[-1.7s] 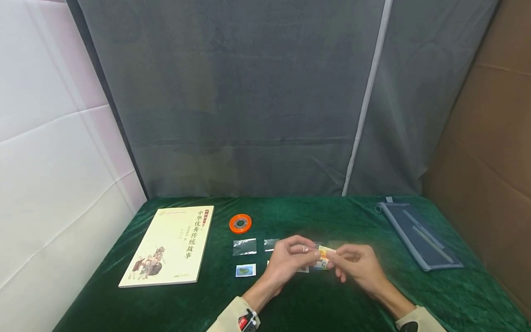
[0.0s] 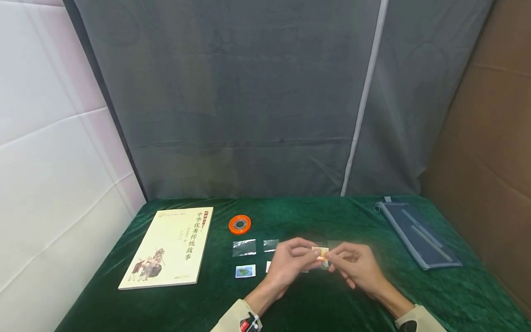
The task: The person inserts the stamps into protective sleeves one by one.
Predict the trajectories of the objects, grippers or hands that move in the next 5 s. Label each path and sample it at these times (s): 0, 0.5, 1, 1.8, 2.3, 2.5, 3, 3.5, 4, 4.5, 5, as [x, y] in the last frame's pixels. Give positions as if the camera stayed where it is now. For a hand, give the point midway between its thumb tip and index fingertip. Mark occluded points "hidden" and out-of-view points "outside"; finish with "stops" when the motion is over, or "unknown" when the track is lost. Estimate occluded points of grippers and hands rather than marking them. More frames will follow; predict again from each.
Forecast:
yellow-orange stamp: [321, 254] [321, 254] [322, 254] [329, 257] [360, 258] [370, 260] [371, 263] [370, 263] hidden hidden hidden
clear plastic sleeve: [319, 253] [319, 253] [320, 254] [328, 256] [359, 257] [369, 259] [370, 262] [369, 263] hidden hidden hidden
blue-gray stamp: hidden hidden hidden [344, 264] [344, 264] [344, 264] [344, 264] [344, 264] [345, 263] [344, 264] [335, 252]
clear plastic sleeve: hidden hidden hidden hidden hidden hidden hidden [350, 247] [341, 247] [338, 249] [327, 246]
left hand: [308, 249] [307, 247] [306, 248] [317, 250] [345, 253] [350, 254] [350, 257] [333, 245] [327, 243] [325, 244] [316, 238]
right hand: [317, 257] [316, 257] [315, 254] [322, 250] [350, 250] [356, 251] [356, 257] [351, 253] [335, 262] [336, 263] [326, 251]

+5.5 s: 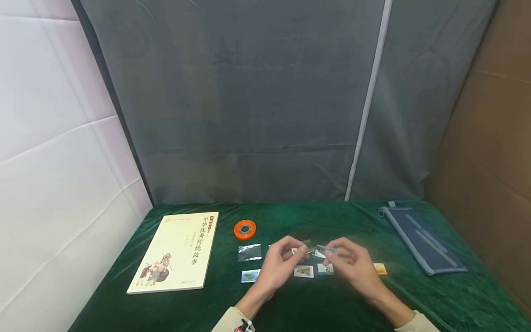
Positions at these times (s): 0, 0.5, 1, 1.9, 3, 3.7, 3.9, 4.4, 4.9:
blue-gray stamp: [325, 250] [329, 250] [330, 249] [324, 254] [320, 256] stops
clear plastic sleeve: [304, 248] [306, 259] stops
left hand: [295, 247] [299, 258] [301, 257] [299, 256] [301, 257] stops
right hand: [315, 251] [317, 253] [318, 253] [315, 257] [313, 260] [313, 262] [313, 262] [317, 257] [314, 261]

